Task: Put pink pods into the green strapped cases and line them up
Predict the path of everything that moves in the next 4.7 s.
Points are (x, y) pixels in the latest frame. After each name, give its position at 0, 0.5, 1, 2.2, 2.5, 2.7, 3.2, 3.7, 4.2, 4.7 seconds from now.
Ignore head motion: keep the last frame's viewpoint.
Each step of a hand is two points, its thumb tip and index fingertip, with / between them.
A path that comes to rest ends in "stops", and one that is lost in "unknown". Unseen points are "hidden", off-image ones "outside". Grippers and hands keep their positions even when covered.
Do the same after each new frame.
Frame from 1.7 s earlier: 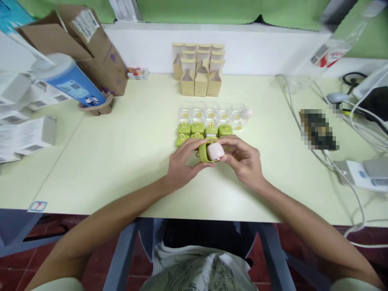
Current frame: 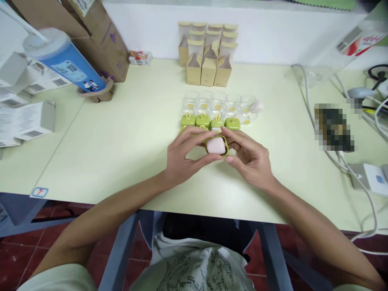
pink pod: (257, 107) (257, 107) (257, 107) (257, 107) (264, 107) (300, 97) (246, 134) (233, 142) (234, 144) (230, 147)
green strapped case: (218, 146) (263, 117) (249, 124) (250, 130) stops
green strapped case: hidden (251, 153) (251, 153) (251, 153) (239, 150) (230, 147) (209, 142) (213, 147) (212, 148) (213, 153)
left hand: (221, 158)/(220, 134) (217, 160)/(219, 165) (220, 163)/(218, 167) (235, 176)/(245, 174) (252, 162)/(256, 159) (253, 169)/(267, 166) (219, 154)/(213, 128) (223, 162)/(223, 134) (224, 162)/(222, 136) (226, 164)/(222, 141)
right hand: (221, 157)/(218, 130) (257, 125)/(260, 108) (244, 132)/(241, 121) (256, 119)/(264, 95) (259, 111)/(263, 101) (284, 100)/(291, 89) (233, 149)/(240, 130) (227, 154)/(228, 135) (226, 155)/(228, 139) (227, 159)/(228, 140)

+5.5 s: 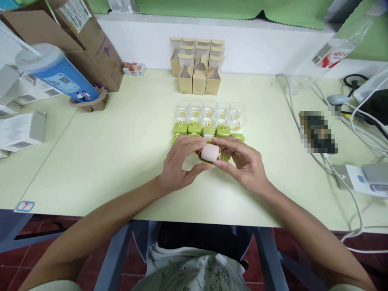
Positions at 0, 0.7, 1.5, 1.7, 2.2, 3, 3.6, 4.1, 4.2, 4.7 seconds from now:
pink pod: (210, 153) (210, 156) (218, 142) (214, 147) hidden hidden (241, 153) stops
green strapped case: (206, 157) (212, 153) (219, 148) (220, 149) (252, 155) (243, 148) hidden hidden hidden (243, 147)
green strapped case: hidden hidden hidden hidden (224, 153) (225, 147) (224, 146) stops
left hand: (214, 171)/(210, 149) (216, 161)/(218, 149) (214, 177)/(219, 162) (210, 171)/(220, 150) (213, 164)/(225, 162) (224, 151)/(228, 142) (224, 151)/(229, 137) (222, 151)/(228, 142) (222, 150)/(227, 143) (163, 123)/(165, 123)
right hand: (213, 166)/(210, 144) (220, 154)/(210, 143) (217, 161)/(222, 134) (218, 156)/(222, 133) (252, 161)/(246, 146) (240, 145)/(236, 139) (245, 132)/(237, 133) (244, 127)/(243, 123) (242, 130)/(247, 125) (243, 149)/(238, 146)

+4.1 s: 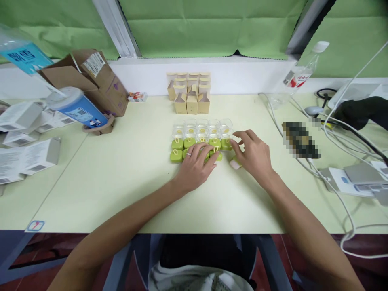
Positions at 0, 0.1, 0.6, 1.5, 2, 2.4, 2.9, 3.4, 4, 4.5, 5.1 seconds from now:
left hand: (215, 163)/(219, 154) (214, 162)/(217, 155) (162, 142)/(164, 141) (184, 162)/(165, 129) (191, 169)/(170, 130) (161, 137)/(155, 136) (141, 130)/(139, 149) (143, 130)/(145, 149) (147, 133)/(139, 150) (149, 135)/(140, 150) (153, 134)/(143, 148)
right hand: (232, 141)/(231, 137) (230, 143)/(234, 138) (233, 160)/(229, 157) (226, 164)/(233, 150) (226, 164)/(229, 156) (257, 122)/(263, 139) (253, 135)/(261, 143) (249, 134)/(259, 144) (252, 128)/(267, 141) (267, 121)/(267, 140) (281, 117)/(259, 131)

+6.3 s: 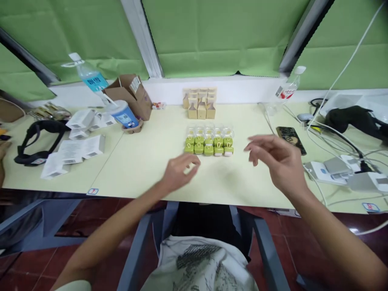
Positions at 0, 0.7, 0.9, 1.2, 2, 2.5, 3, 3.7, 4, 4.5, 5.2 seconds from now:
green strapped case: (190, 141) (189, 135) (192, 119) (194, 110) (191, 122) stops
green strapped case: (189, 148) (189, 148) (189, 148) (189, 148) (189, 148) (189, 148) (189, 148) (189, 148) (189, 148) (189, 145) (187, 130)
left hand: (200, 167)/(202, 168) (189, 130)/(185, 132) (194, 114)/(190, 116) (190, 117)/(190, 109) (192, 139)/(187, 113) (192, 139)/(187, 114) (192, 139)/(189, 115) (193, 139)/(192, 119) stops
right hand: (247, 151)/(245, 146) (201, 113)/(199, 114) (190, 120)/(189, 111) (191, 112)/(190, 108) (189, 125)/(189, 121) (189, 125)/(188, 121) (190, 124)/(188, 121) (191, 123)/(191, 122) (202, 120)/(198, 121) (192, 134)/(190, 136) (183, 136)/(183, 129)

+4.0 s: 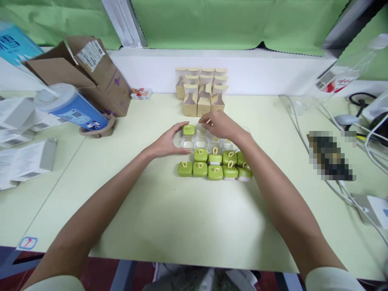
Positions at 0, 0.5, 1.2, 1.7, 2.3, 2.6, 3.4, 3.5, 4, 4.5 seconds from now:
green strapped case: (185, 169) (186, 164) (183, 142) (188, 139) stops
green strapped case: (201, 155) (201, 155) (201, 155) (201, 155) (201, 155) (201, 155) (198, 145) (204, 112) (203, 127) (203, 129)
right hand: (205, 124)/(199, 124) (191, 151)/(188, 152) (177, 155)/(176, 142) (188, 142)/(186, 136) (190, 143)/(186, 142) (206, 149)/(206, 147) (201, 137)/(203, 140) (205, 107)/(211, 110) (203, 121)/(206, 121) (202, 128)/(199, 128)

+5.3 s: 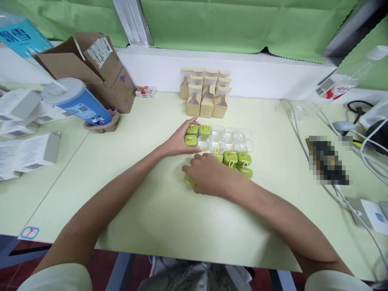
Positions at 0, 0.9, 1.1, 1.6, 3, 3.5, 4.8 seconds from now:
green strapped case: (216, 171) (216, 171) (216, 171) (216, 171) (219, 130) (218, 131) hidden
green strapped case: (217, 157) (217, 157) (217, 157) (217, 157) (217, 157) (217, 157) (218, 140)

